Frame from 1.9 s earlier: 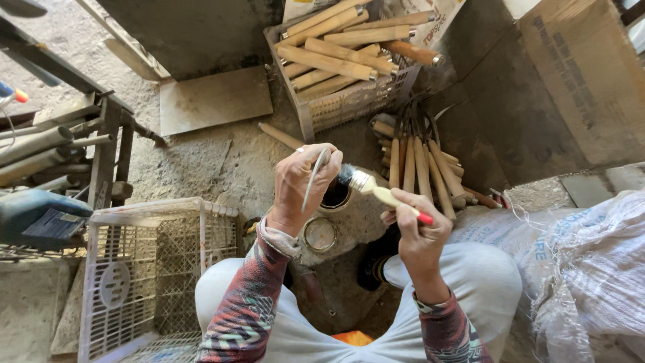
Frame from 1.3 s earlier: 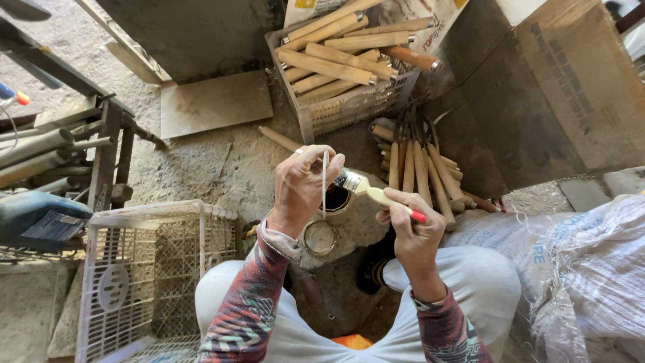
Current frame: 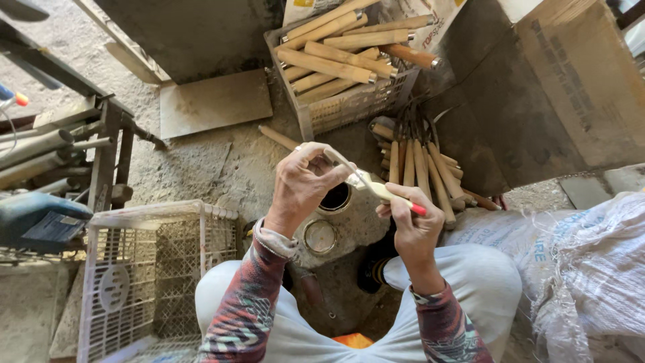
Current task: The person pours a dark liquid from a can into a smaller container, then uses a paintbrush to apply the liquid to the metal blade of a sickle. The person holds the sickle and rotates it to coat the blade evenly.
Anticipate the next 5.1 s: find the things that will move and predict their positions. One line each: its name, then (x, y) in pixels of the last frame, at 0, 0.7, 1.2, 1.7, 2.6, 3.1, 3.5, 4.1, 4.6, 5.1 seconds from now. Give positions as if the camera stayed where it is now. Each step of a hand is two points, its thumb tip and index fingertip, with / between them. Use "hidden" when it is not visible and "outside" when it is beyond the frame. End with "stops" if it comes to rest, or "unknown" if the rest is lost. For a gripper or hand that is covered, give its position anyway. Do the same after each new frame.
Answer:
paintbrush with red-tipped cream handle: (380, 190) (377, 192) (362, 190) (353, 196) (380, 190) (379, 189) (379, 187) (378, 192) (368, 193) (350, 188)
left hand: (349, 168)/(337, 157) (338, 163)/(338, 153) (323, 164)/(326, 154) (317, 167)/(321, 156) (334, 154)/(333, 141) (336, 157)/(336, 143) (336, 157)/(335, 143) (335, 158)/(334, 144) (333, 157)/(334, 144) (332, 157)/(333, 139)
right hand: (399, 198)/(389, 188) (399, 201)/(389, 191) (373, 194)/(366, 188) (347, 189)/(347, 186) (397, 196)/(389, 186) (394, 200)/(387, 188) (395, 195)/(389, 185) (396, 196)/(387, 188) (384, 194)/(377, 187) (354, 189)/(352, 184)

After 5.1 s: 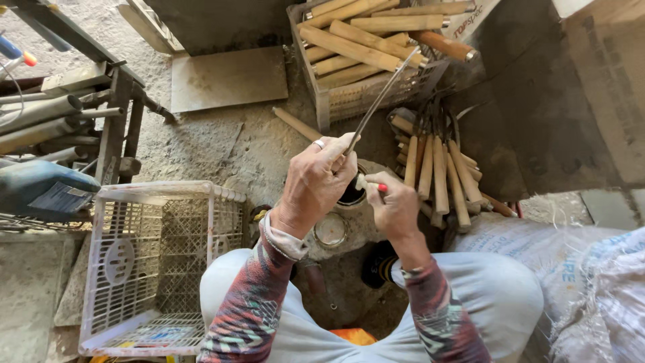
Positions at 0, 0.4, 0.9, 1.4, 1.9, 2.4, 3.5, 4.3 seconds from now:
sickle with wooden handle: (354, 141) (357, 140) (358, 139) (364, 138) (360, 139) (340, 140) stops
paintbrush with red-tipped cream handle: (364, 184) (362, 185) (375, 193) (387, 186) (375, 184) (357, 187) (360, 180) (355, 179)
left hand: (352, 151)/(355, 132) (357, 153)/(357, 136) (369, 159)/(358, 144) (373, 158)/(357, 148) (371, 155)/(359, 144) (343, 156)/(342, 137) (339, 157)/(339, 146) (339, 158)/(341, 147)
right hand: (369, 184)/(367, 179) (369, 181)/(365, 178) (388, 190)/(379, 186) (402, 191)/(393, 185) (388, 184)/(381, 181) (357, 180)/(356, 179) (370, 177)/(364, 176) (360, 174)/(357, 174)

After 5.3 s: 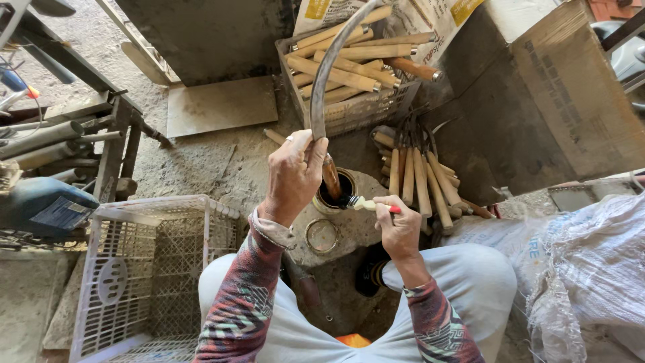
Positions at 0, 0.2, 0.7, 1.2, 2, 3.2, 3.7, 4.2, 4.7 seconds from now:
sickle with wooden handle: (319, 126) (318, 124) (320, 125) (317, 120) (307, 116) (287, 110) (280, 108) (259, 102) (284, 106)
paintbrush with red-tipped cream handle: (368, 205) (371, 209) (355, 215) (391, 203) (379, 202) (384, 188) (379, 193) (377, 203) (383, 177)
left hand: (326, 139)/(321, 138) (325, 138)/(320, 138) (325, 138)/(320, 136) (323, 137)/(319, 138) (316, 127)/(314, 128) (301, 128)/(298, 124) (295, 123)/(296, 123) (272, 113)/(273, 114) (297, 125)/(299, 122)
right hand: (379, 202)/(374, 200) (383, 205)/(378, 203) (367, 227)/(354, 215) (422, 217)/(410, 206) (405, 214)/(395, 204) (419, 199)/(406, 190) (408, 200)/(397, 192) (400, 209)/(391, 202) (420, 189)/(408, 178)

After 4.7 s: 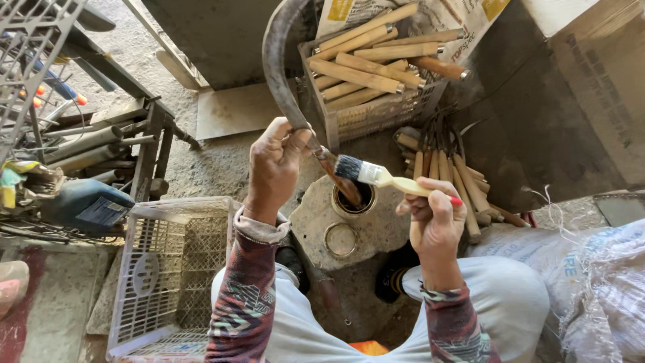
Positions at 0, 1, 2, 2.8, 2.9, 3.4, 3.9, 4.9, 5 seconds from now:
sickle with wooden handle: (294, 115) (283, 112) (291, 111) (308, 117) (307, 116) (290, 108) (275, 112) (266, 108) (261, 105)
paintbrush with red-tipped cream handle: (397, 183) (396, 209) (392, 198) (405, 207) (402, 202) (393, 206) (399, 215) (383, 218) (384, 216)
left hand: (307, 133)/(309, 130) (297, 127)/(298, 123) (305, 128)/(306, 118) (322, 128)/(312, 127) (323, 128)/(314, 129) (307, 116)/(302, 126) (290, 114)/(282, 124) (279, 108)/(273, 122) (277, 110)/(270, 115)
right hand: (436, 195)/(423, 184) (422, 212)/(413, 207) (421, 204)/(412, 199) (442, 219)/(429, 209) (441, 216)/(427, 203) (424, 218)/(413, 208) (426, 223)/(416, 216) (406, 228)/(398, 219) (407, 227)/(399, 218)

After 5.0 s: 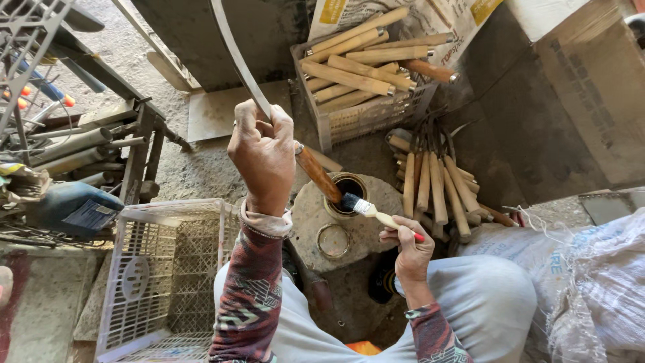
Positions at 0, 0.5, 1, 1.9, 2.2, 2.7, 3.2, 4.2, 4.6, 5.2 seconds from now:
sickle with wooden handle: (263, 104) (275, 110) (296, 112) (257, 109) (265, 106) (299, 110) (311, 116) (315, 115) (324, 117) (326, 118)
paintbrush with red-tipped cream handle: (382, 217) (384, 202) (383, 193) (394, 224) (393, 220) (381, 204) (391, 193) (386, 198) (394, 190) (385, 209)
left hand: (278, 109)/(272, 114) (293, 116)/(272, 85) (317, 119)/(280, 83) (278, 108)/(238, 78) (286, 109)/(248, 77) (321, 118)/(287, 85) (332, 126)/(302, 90) (332, 124)/(315, 92) (338, 130)/(332, 122) (340, 130)/(332, 124)
right hand: (404, 228)/(396, 219) (419, 219)/(406, 207) (416, 213)/(405, 199) (418, 234)/(409, 225) (413, 227)/(404, 220) (401, 210)/(391, 203) (429, 204)/(415, 194) (407, 201)/(395, 195) (431, 201)/(416, 191) (396, 208)/(388, 203)

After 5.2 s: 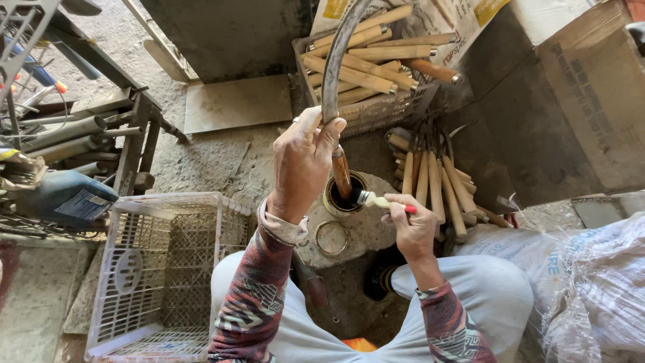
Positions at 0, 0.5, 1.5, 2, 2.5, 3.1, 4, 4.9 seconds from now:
sickle with wooden handle: (330, 109) (335, 111) (318, 111) (325, 115) (313, 111) (295, 107) (322, 124) (326, 122)
paintbrush with red-tipped cream handle: (383, 203) (390, 182) (380, 197) (391, 174) (386, 197) (376, 196) (394, 173) (378, 185)
left hand: (343, 121)/(335, 114) (347, 128)/(340, 121) (330, 130)/(330, 125) (333, 137)/(335, 133) (320, 129)/(328, 127) (304, 117)/(315, 113) (325, 136)/(338, 116) (328, 134)/(342, 121)
right hand: (394, 202)/(386, 197) (417, 185)/(403, 177) (393, 196)/(384, 192) (424, 175)/(408, 168) (401, 197)/(392, 192) (387, 192)/(379, 191) (427, 175)/(410, 169) (398, 180)/(386, 177)

